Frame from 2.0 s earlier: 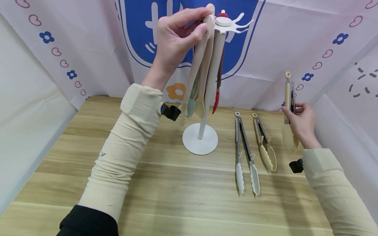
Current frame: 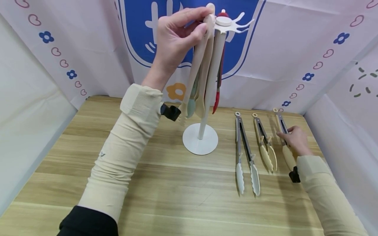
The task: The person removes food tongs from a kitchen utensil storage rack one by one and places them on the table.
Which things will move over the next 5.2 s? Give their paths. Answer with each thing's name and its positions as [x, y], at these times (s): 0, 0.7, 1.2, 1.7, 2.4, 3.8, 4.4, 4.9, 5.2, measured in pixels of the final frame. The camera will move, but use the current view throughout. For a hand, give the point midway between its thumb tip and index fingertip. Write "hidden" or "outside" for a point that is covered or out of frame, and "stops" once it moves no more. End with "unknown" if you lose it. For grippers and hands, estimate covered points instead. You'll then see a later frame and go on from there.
right hand: [277, 133] [274, 136] [272, 139] [271, 140] [279, 116] [262, 41] [250, 20] [234, 23] [233, 25]

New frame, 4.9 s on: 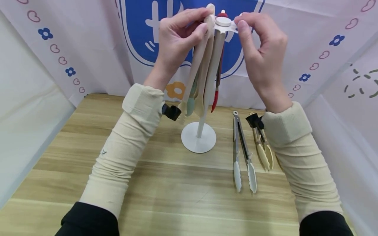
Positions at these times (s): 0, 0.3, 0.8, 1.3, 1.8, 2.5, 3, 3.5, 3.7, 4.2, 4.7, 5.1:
beige plastic tongs: [198, 68] [198, 68] [198, 68] [198, 68] [200, 67] [200, 69] [203, 71] [199, 75] [198, 77] [193, 72] [183, 71] [179, 70]
left hand: [201, 22] [202, 21] [199, 22] [193, 44] [195, 49] [199, 59] [198, 68] [197, 73] [197, 76] [191, 72] [183, 71] [177, 74]

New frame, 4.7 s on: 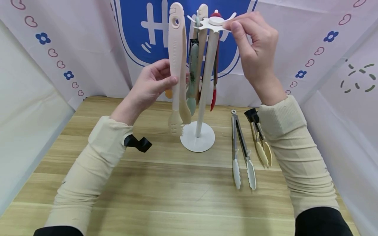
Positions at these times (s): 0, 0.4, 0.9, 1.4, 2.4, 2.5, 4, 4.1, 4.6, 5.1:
beige plastic tongs: [177, 71] [173, 70] [165, 76] [159, 87] [155, 108] [155, 110] [154, 126] [155, 126] [155, 131] [156, 133]
left hand: [176, 71] [171, 74] [163, 75] [157, 81] [154, 97] [154, 98] [154, 116] [154, 117] [156, 121] [156, 124]

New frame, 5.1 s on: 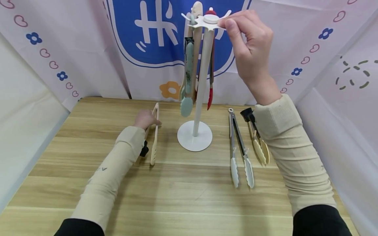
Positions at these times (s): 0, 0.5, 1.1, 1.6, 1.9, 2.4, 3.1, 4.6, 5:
left hand: [152, 124] [152, 124] [161, 109] [168, 97] [172, 91] [175, 77] [181, 72] [181, 72] [178, 69]

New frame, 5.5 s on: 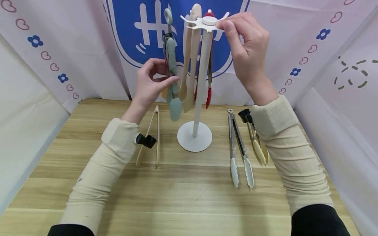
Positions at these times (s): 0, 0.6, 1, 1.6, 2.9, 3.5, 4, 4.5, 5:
mint green tongs: [172, 66] [157, 70] [148, 72] [138, 80] [130, 108] [131, 118] [132, 123] [134, 126] [135, 129]
left hand: [168, 71] [154, 73] [146, 74] [135, 80] [126, 101] [128, 111] [129, 117] [130, 121] [132, 125]

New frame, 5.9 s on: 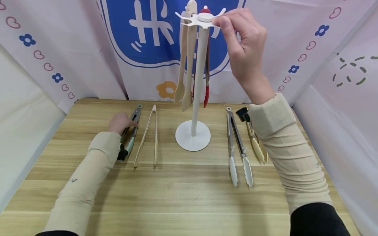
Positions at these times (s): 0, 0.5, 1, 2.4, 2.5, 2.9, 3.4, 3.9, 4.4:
left hand: [128, 125] [140, 103] [159, 90] [180, 80] [181, 79] [182, 74] [182, 72] stops

